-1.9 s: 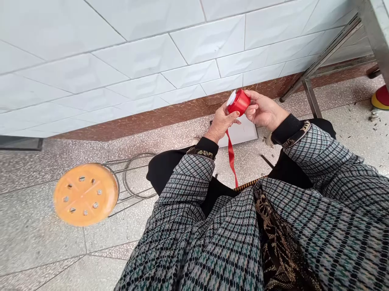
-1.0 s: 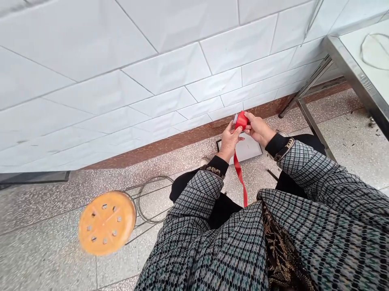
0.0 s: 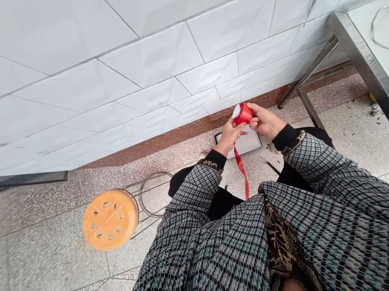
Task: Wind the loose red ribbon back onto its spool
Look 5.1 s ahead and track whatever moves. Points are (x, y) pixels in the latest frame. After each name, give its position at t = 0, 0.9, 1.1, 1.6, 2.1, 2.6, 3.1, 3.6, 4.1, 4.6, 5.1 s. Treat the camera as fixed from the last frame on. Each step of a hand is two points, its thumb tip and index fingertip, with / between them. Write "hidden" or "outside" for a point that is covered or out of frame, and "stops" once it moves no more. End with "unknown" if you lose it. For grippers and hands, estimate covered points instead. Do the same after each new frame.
red ribbon spool: (243, 114) (242, 117) (240, 116) (244, 113) (243, 115) (239, 117) (241, 118) (240, 117) (239, 117) (239, 117) (234, 122)
right hand: (246, 104)/(247, 107) (245, 109)/(245, 110) (241, 108)/(243, 113) (247, 106)/(248, 108) (246, 106)/(247, 108) (240, 107)/(243, 113) (242, 109)/(244, 112) (242, 107)/(244, 110) (237, 109)/(241, 115) (238, 108)/(241, 111) (236, 110)/(239, 114)

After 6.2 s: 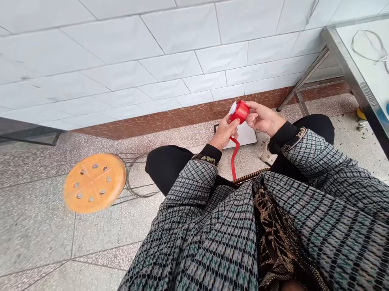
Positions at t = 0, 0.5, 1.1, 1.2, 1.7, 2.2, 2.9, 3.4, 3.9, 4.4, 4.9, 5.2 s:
red ribbon spool: (239, 112) (242, 115) (239, 116) (240, 118) (242, 120) (245, 116) (248, 112) (248, 115) (243, 120) (244, 119) (242, 117) (247, 113)
left hand: (242, 118)/(236, 117) (244, 122)/(239, 119) (241, 123)/(238, 123) (243, 125)/(239, 122) (245, 129)/(242, 118) (244, 125)/(242, 120) (242, 125)/(236, 131) (245, 125)/(242, 126) (244, 134)/(243, 112) (242, 133)/(240, 108) (240, 131)/(240, 110) (244, 123)/(241, 111)
right hand: (243, 104)/(244, 104) (243, 105)/(246, 111) (239, 107)/(244, 114) (241, 109)/(245, 114) (242, 111)/(245, 115) (244, 105)/(245, 110) (251, 101)/(250, 104) (249, 103)/(250, 107) (244, 111)/(246, 114) (245, 110)/(246, 112) (243, 106)/(246, 114) (248, 101)/(250, 109)

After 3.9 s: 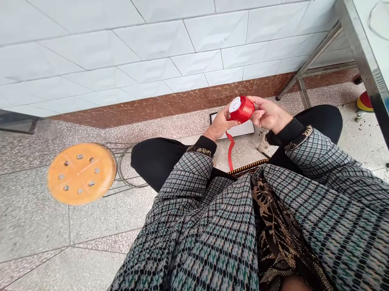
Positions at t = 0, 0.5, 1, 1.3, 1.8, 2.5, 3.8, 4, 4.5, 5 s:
red ribbon spool: (241, 109) (242, 108) (240, 105) (245, 101) (243, 107) (244, 103) (245, 105) (248, 100) (246, 103) (241, 109)
left hand: (242, 124)/(241, 100) (240, 123)/(237, 95) (238, 120)/(238, 98) (241, 112)/(238, 99) (243, 117)/(241, 103) (241, 111)/(241, 104) (245, 114)/(242, 105) (244, 112)/(239, 116) (245, 114)/(239, 110) (243, 121)/(238, 112)
right hand: (242, 98)/(245, 102) (243, 98)/(244, 100) (241, 92)/(244, 103) (247, 88)/(249, 97) (244, 95)/(247, 101) (248, 90)/(248, 95) (249, 95)/(251, 99) (253, 91)/(255, 96) (250, 93)/(252, 97) (241, 96)/(245, 103)

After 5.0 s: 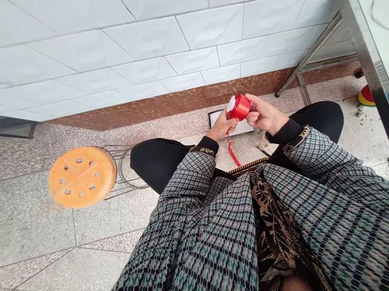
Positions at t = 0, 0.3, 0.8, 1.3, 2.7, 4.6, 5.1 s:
red ribbon spool: (239, 107) (242, 103) (244, 101) (239, 108) stops
left hand: (241, 119)/(237, 110) (244, 112)/(238, 109) (243, 112)/(239, 114) (241, 121)/(238, 109) (241, 114)/(239, 102) unknown
right hand: (239, 94)/(243, 101) (243, 89)/(246, 96) (246, 90)/(249, 93) (239, 95)/(245, 101) (243, 94)/(245, 96) (240, 93)/(243, 99) (238, 92)/(241, 100)

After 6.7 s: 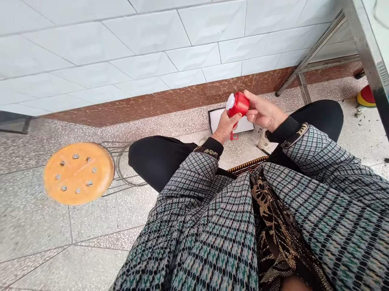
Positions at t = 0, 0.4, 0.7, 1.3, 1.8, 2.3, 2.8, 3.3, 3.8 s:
right hand: (237, 90)/(241, 98) (240, 95)/(245, 99) (235, 98)/(241, 104) (236, 99)/(241, 104) (235, 99)/(240, 103) (237, 98)/(242, 103) stops

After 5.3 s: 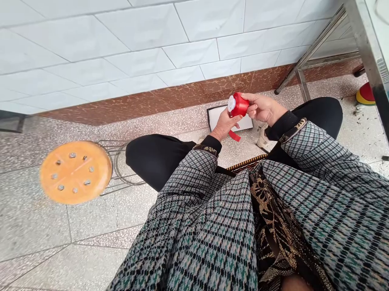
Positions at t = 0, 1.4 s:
red ribbon spool: (238, 105) (239, 119)
left hand: (246, 114)/(237, 110) (231, 126)/(228, 129)
right hand: (240, 94)/(240, 95) (237, 118)/(239, 119)

